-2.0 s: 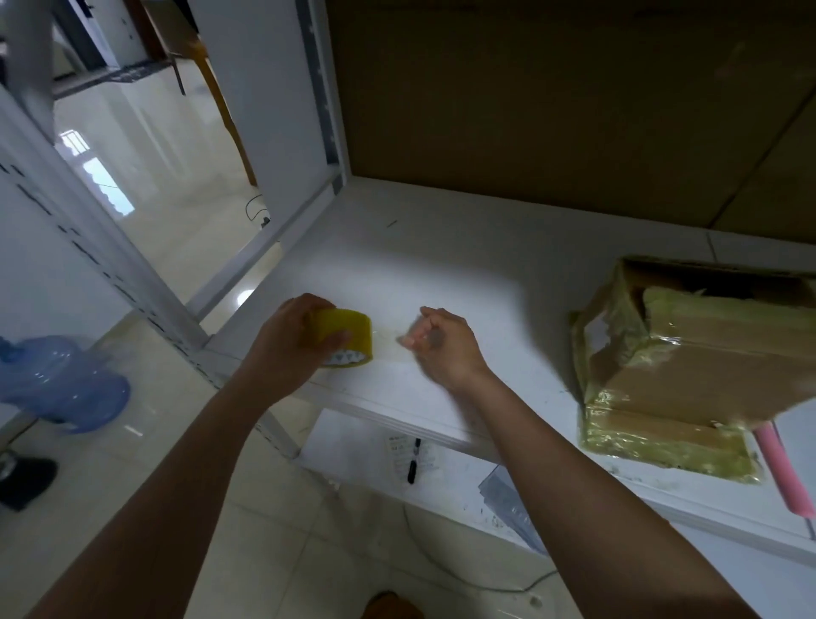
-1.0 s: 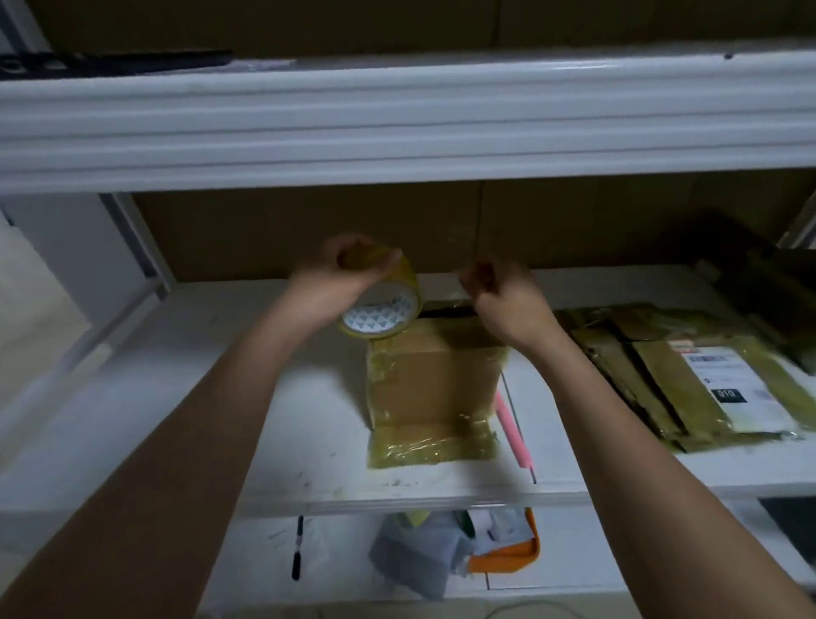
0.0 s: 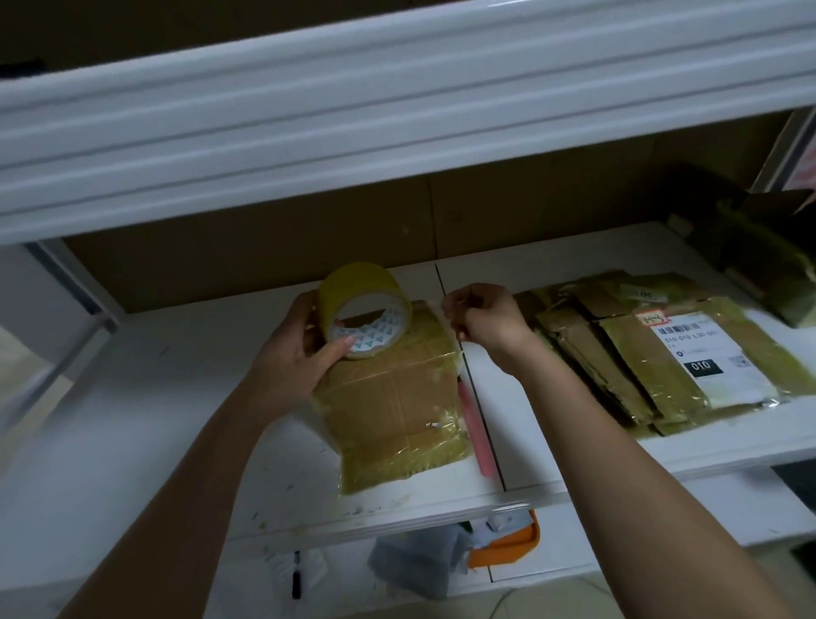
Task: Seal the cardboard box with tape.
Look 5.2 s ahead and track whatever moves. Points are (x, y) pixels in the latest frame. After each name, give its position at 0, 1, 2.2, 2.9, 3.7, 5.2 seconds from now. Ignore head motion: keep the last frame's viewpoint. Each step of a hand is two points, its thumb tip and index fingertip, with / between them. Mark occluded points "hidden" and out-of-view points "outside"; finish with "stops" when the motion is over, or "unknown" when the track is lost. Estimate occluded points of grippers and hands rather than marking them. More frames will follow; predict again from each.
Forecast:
yellow tape roll: (365, 310) (364, 314) (340, 330) (281, 349) (266, 441) (323, 466)
small taped cardboard box: (393, 398) (393, 398) (393, 398) (393, 398) (393, 398) (376, 370)
left hand: (358, 331)/(341, 293) (362, 347)/(337, 287) (317, 346)/(300, 293) (257, 353)/(259, 304) (253, 439)/(253, 398) (333, 404)/(329, 415)
right hand: (456, 315)/(446, 308) (432, 313)/(425, 299) (390, 390)/(390, 303) (378, 387)/(365, 308) (375, 392)/(359, 319) (347, 386)/(337, 337)

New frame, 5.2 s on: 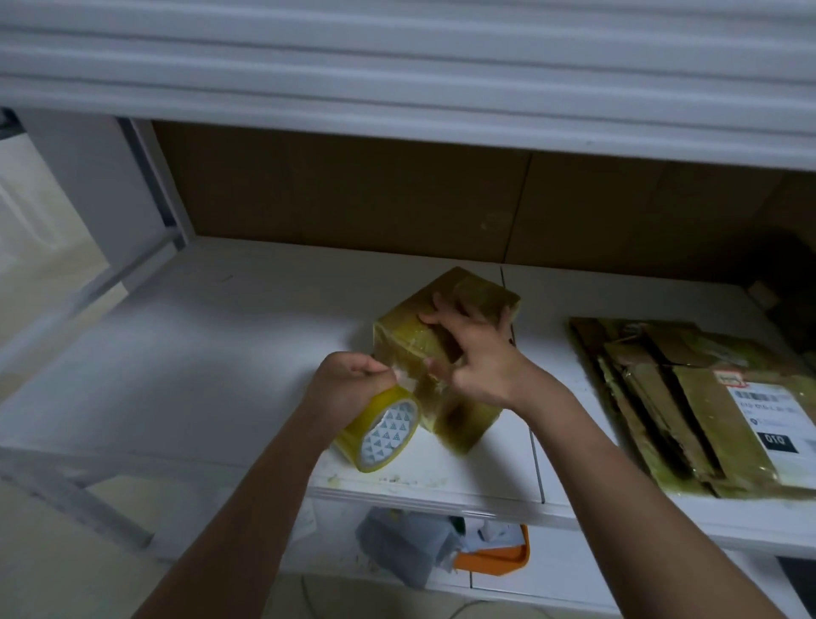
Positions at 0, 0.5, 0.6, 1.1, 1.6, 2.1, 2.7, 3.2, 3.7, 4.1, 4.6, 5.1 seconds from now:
yellow tape roll: (379, 428) (386, 446) (385, 446) (386, 440) (381, 437) (380, 437) (381, 436) (382, 439) (381, 442) (358, 445) (364, 441) (350, 452)
pink utility knife: (515, 365) (515, 365) (515, 365) (526, 374) (535, 381) (527, 392) (544, 405) (452, 375) (463, 394) (460, 397) (556, 416) (556, 416)
left hand: (401, 371)/(395, 380) (399, 384)/(399, 388) (400, 382)/(398, 388) (401, 381)/(399, 387) (403, 379)/(399, 386) (403, 376)/(398, 384) (405, 378)/(399, 385) (392, 382)/(395, 389) (388, 382)/(390, 388) (361, 388)/(364, 394) (385, 378)/(378, 390) (360, 372)/(373, 405)
right hand: (420, 358)/(418, 309) (409, 357)/(424, 311) (406, 358)/(425, 310) (415, 353)/(426, 308) (552, 412)/(552, 436) (553, 412)/(522, 380) (543, 412)/(537, 391) (429, 363)/(420, 350) (435, 387)/(440, 394) (441, 389)/(447, 399) (567, 429)/(557, 400) (384, 423)/(385, 421)

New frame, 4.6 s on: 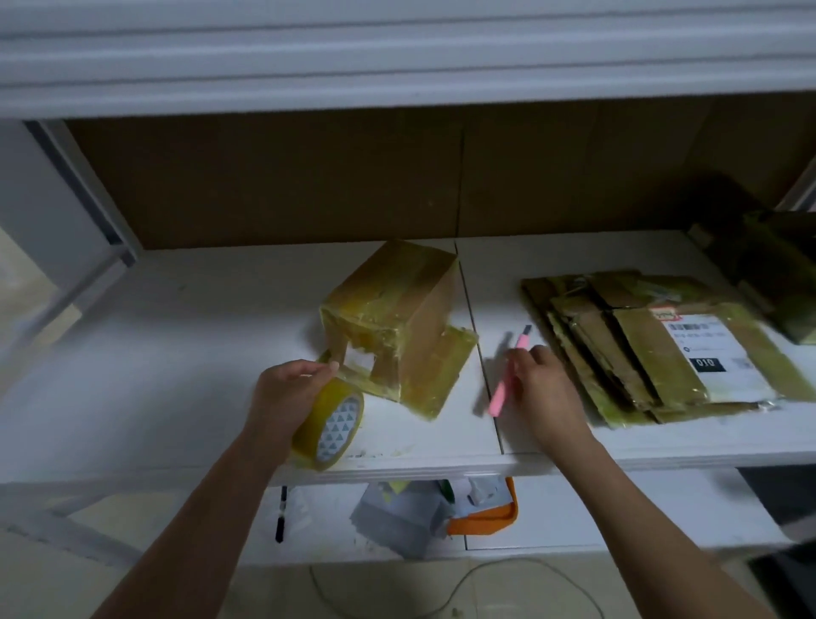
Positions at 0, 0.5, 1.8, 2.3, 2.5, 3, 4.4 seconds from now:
yellow tape roll: (329, 424) (314, 435) (212, 413) (230, 391) (230, 391) (230, 391) (235, 397)
small taped cardboard box: (393, 322) (393, 322) (393, 322) (389, 316) (410, 323) stops
left hand: (338, 360)/(334, 372) (309, 357)/(325, 386) (244, 371)/(222, 382) (317, 339)/(345, 266) (362, 366)/(394, 302) (409, 357)/(399, 312) (251, 362)/(243, 347)
right hand: (520, 383)/(509, 358) (337, 401)/(341, 400) (275, 397)/(304, 381) (395, 364)/(408, 304) (438, 363)/(420, 305) (429, 349)/(431, 309) (301, 417)/(271, 404)

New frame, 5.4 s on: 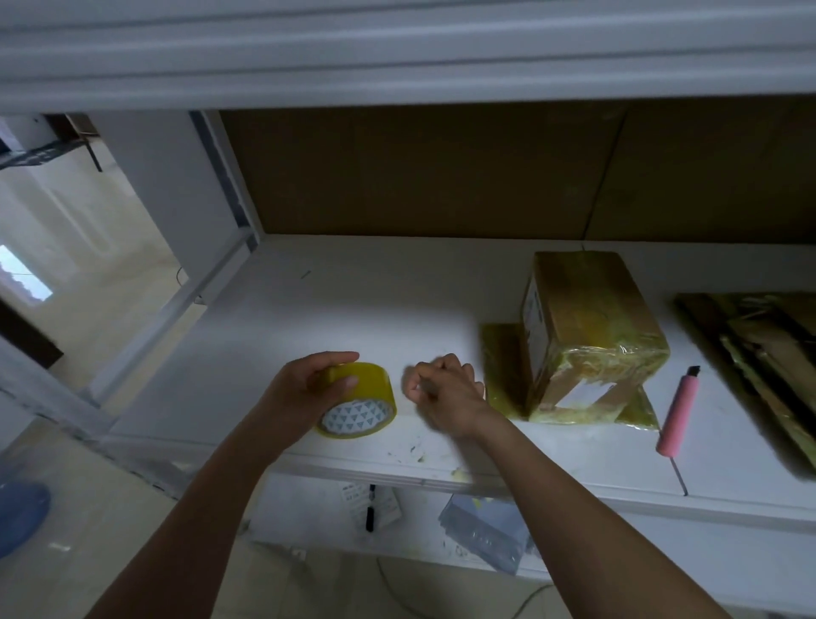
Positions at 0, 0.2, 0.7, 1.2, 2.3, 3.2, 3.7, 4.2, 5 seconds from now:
yellow tape roll: (356, 400) (354, 401) (384, 334) (495, 352) (503, 383) (531, 397) (501, 420) stops
small taped cardboard box: (587, 337) (587, 337) (587, 337) (587, 337) (587, 337) (580, 330) (573, 334) (567, 327) (567, 327)
pink utility knife: (678, 412) (678, 412) (678, 412) (678, 412) (678, 412) (678, 412) (678, 412) (694, 425) (815, 403)
left hand: (355, 380)/(360, 357) (351, 384)/(341, 397) (375, 362)/(356, 300) (564, 354)/(551, 311) (569, 387)/(572, 347) (578, 347)/(587, 343) (566, 362)/(548, 378) (547, 367)/(549, 370) (531, 371)/(539, 376)
right hand: (425, 391)/(408, 397) (422, 386)/(410, 391) (476, 289)/(462, 289) (690, 306)/(715, 297) (649, 352)/(659, 356) (637, 316)/(629, 290) (638, 317)/(631, 292) (713, 380)/(688, 356) (759, 372)/(741, 359)

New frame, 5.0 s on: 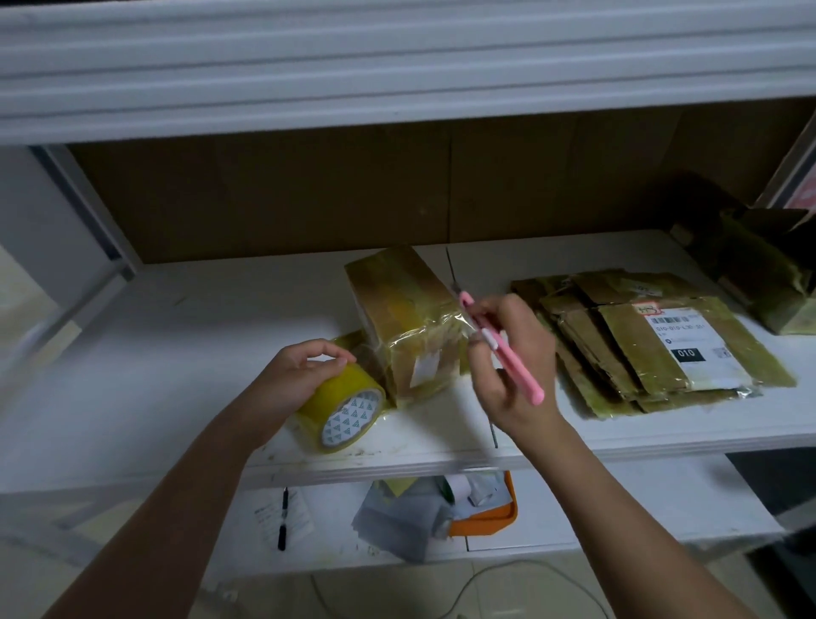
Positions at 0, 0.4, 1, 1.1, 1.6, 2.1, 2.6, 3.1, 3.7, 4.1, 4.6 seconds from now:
yellow tape roll: (343, 408) (339, 409) (307, 418) (310, 420) (350, 414) (308, 423) (314, 431) (321, 428) (311, 435) (266, 421) (197, 418)
pink utility knife: (501, 347) (403, 364) (376, 388) (376, 385) (446, 343) (448, 371) (490, 346) (491, 388) (468, 395) stops
left hand: (346, 358)/(356, 362) (349, 355)/(349, 360) (329, 366)/(328, 368) (332, 367)/(331, 370) (363, 361)/(363, 364) (328, 370)/(334, 371) (330, 373)/(336, 377) (340, 371)/(342, 378) (306, 394)/(328, 383) (251, 428)/(237, 400) (230, 389)/(210, 396)
right hand: (477, 330)/(473, 322) (376, 350)/(374, 345) (363, 380)/(363, 380) (364, 379)/(365, 380) (410, 341)/(421, 350) (414, 367)/(425, 377) (471, 318)/(466, 311) (511, 387)/(508, 354) (329, 396)/(332, 407) (295, 381)/(305, 401) (280, 380)/(286, 390)

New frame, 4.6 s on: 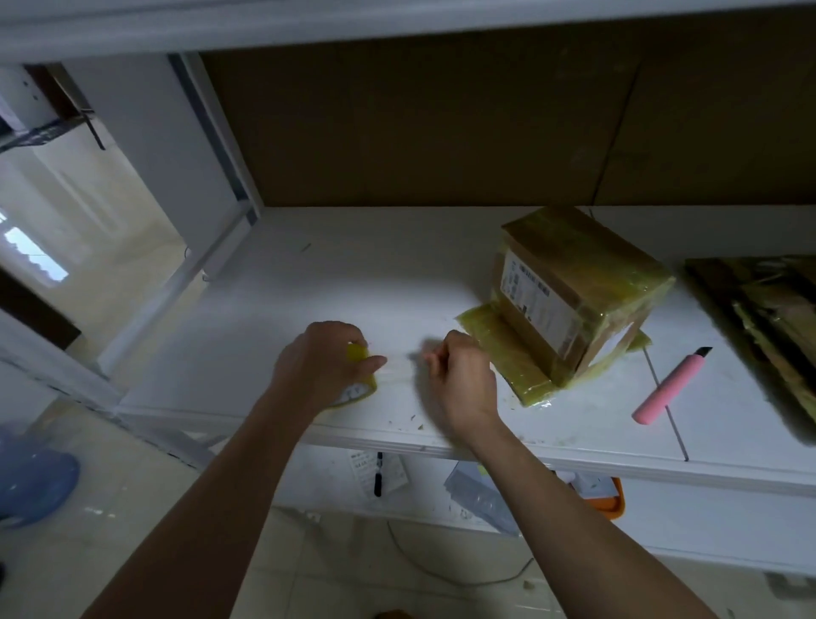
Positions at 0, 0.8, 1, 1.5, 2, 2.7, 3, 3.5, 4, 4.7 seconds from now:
left hand: (384, 352)/(361, 356) (447, 315)/(444, 303) (538, 309)/(551, 310) (535, 301)/(550, 317) (591, 326)/(597, 299) (558, 328)/(588, 297) (541, 321)/(573, 303) (556, 338)/(580, 299) (566, 346)/(576, 300) (581, 315)/(583, 294)
right hand: (430, 347)/(440, 361) (615, 299)/(617, 280) (663, 272)/(635, 257) (640, 328)/(637, 293) (611, 331)/(629, 302) (628, 325)/(624, 299) (665, 327)/(639, 299) (644, 344)/(639, 301) (628, 341)/(637, 296) (637, 319)/(637, 297)

